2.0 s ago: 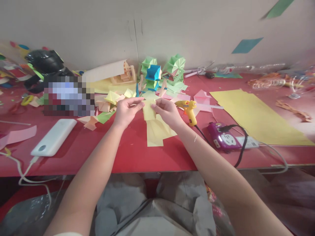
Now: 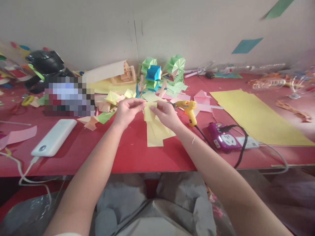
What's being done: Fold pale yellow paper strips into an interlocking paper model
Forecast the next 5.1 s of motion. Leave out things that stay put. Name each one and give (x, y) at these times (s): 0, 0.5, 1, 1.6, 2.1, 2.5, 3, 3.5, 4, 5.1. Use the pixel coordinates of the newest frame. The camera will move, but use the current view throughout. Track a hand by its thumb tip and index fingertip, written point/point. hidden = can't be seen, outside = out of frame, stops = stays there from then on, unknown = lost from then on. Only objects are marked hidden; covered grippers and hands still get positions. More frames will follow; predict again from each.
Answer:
creased pale yellow paper piece: (150, 111) (149, 108) (149, 107) (148, 105) (150, 107) (149, 110) (149, 111) (149, 111) (149, 112) (149, 114)
left hand: (148, 105)/(145, 101) (148, 106)/(145, 100) (147, 105)/(145, 101) (147, 102)/(145, 98) (150, 107)/(146, 99) (146, 107)/(147, 100) (152, 108)/(151, 103) (150, 106)/(149, 105) (150, 107)/(149, 106) (152, 110)/(148, 108)
right hand: (149, 106)/(155, 112) (149, 104)/(151, 108) (150, 105)/(148, 107) (146, 110)/(149, 102) (143, 114)/(144, 105) (147, 106)/(150, 108) (147, 104)/(154, 109) (147, 105)/(156, 111) (149, 103)/(161, 111) (153, 101)/(156, 109)

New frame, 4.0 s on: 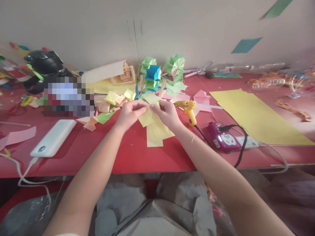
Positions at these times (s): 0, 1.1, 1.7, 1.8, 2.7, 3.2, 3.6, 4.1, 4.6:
creased pale yellow paper piece: (149, 112) (149, 114) (148, 118) (147, 119) (146, 117) (145, 111) (148, 110) stops
left hand: (149, 107)/(148, 106) (152, 110)/(148, 108) (150, 111)/(147, 112) (151, 111)/(146, 113) (148, 107)/(145, 107) (146, 106)/(143, 106) (149, 112)/(151, 110) (149, 114)/(150, 108) (149, 109)/(150, 106)
right hand: (149, 103)/(161, 111) (153, 101)/(155, 109) (151, 107)/(156, 113) (149, 108)/(154, 114) (150, 106)/(153, 113) (143, 124)/(139, 111) (149, 110)/(151, 109) (149, 110)/(156, 111) (148, 107)/(152, 112)

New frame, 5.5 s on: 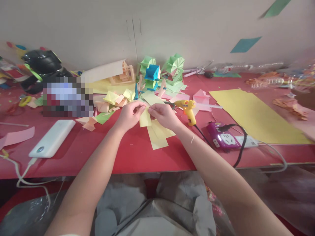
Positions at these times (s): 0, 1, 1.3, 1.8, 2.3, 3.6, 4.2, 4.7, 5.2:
creased pale yellow paper piece: (145, 116) (147, 113) (148, 111) (149, 108) (149, 106) (146, 106) (147, 112) (147, 116) (147, 116)
left hand: (146, 106)/(148, 108) (149, 105)/(145, 105) (150, 107)/(147, 108) (152, 106)/(145, 110) (149, 104)/(144, 108) (146, 110)/(139, 100) (147, 112)/(143, 103) (148, 113)/(146, 107) (148, 112)/(148, 106)
right hand: (147, 109)/(149, 114) (151, 105)/(153, 111) (153, 103)/(154, 109) (155, 99)/(157, 106) (153, 100)/(154, 105) (151, 103)/(151, 108) (153, 104)/(153, 104) (155, 103)/(159, 105) (156, 104)/(155, 104)

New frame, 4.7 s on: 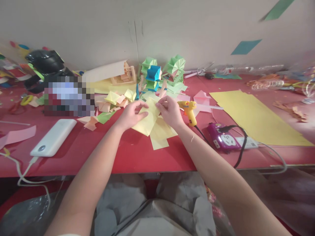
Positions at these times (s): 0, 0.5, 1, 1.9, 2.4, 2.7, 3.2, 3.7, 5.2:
left hand: (149, 113)/(147, 107) (149, 112)/(149, 107) (150, 112)/(150, 107) (148, 112)/(148, 105) (148, 112)/(147, 105) (147, 113)/(146, 106) (146, 111)/(146, 103) (150, 108)/(150, 109) (151, 106)/(150, 107)
right hand: (156, 104)/(160, 105) (157, 105)/(156, 105) (157, 103)/(156, 105) (157, 106)/(154, 104) (157, 106)/(156, 107) (155, 106)/(159, 109) (152, 107)/(154, 110) (150, 109)/(155, 115) (155, 109)/(147, 110)

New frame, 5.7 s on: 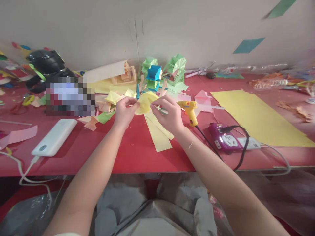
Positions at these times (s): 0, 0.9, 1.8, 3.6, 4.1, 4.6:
creased pale yellow paper piece: (146, 104) (154, 103) (154, 103) (149, 104) stops
left hand: (140, 102)/(138, 101) (156, 109)/(151, 109) (150, 106)/(148, 109) (145, 101)/(143, 104) (142, 100)/(142, 103) (149, 105)/(147, 104)

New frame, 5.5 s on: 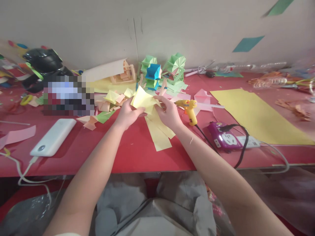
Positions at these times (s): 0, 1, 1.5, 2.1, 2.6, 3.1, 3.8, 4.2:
creased pale yellow paper piece: (145, 102) (145, 120) (147, 122) (145, 125) (143, 116) (145, 109) (150, 111) (150, 111)
left hand: (148, 108)/(145, 97) (146, 113)/(146, 108) (147, 115)/(147, 111) (149, 111)/(148, 112) (146, 104)/(143, 104) (142, 99)/(140, 102) (151, 108)/(148, 104) (149, 105)/(148, 107)
right hand: (156, 106)/(152, 99) (155, 110)/(147, 109) (157, 114)/(149, 112) (158, 115)/(145, 113) (156, 108)/(147, 98) (148, 108)/(154, 95) (151, 101)/(156, 109) (149, 103)/(159, 110)

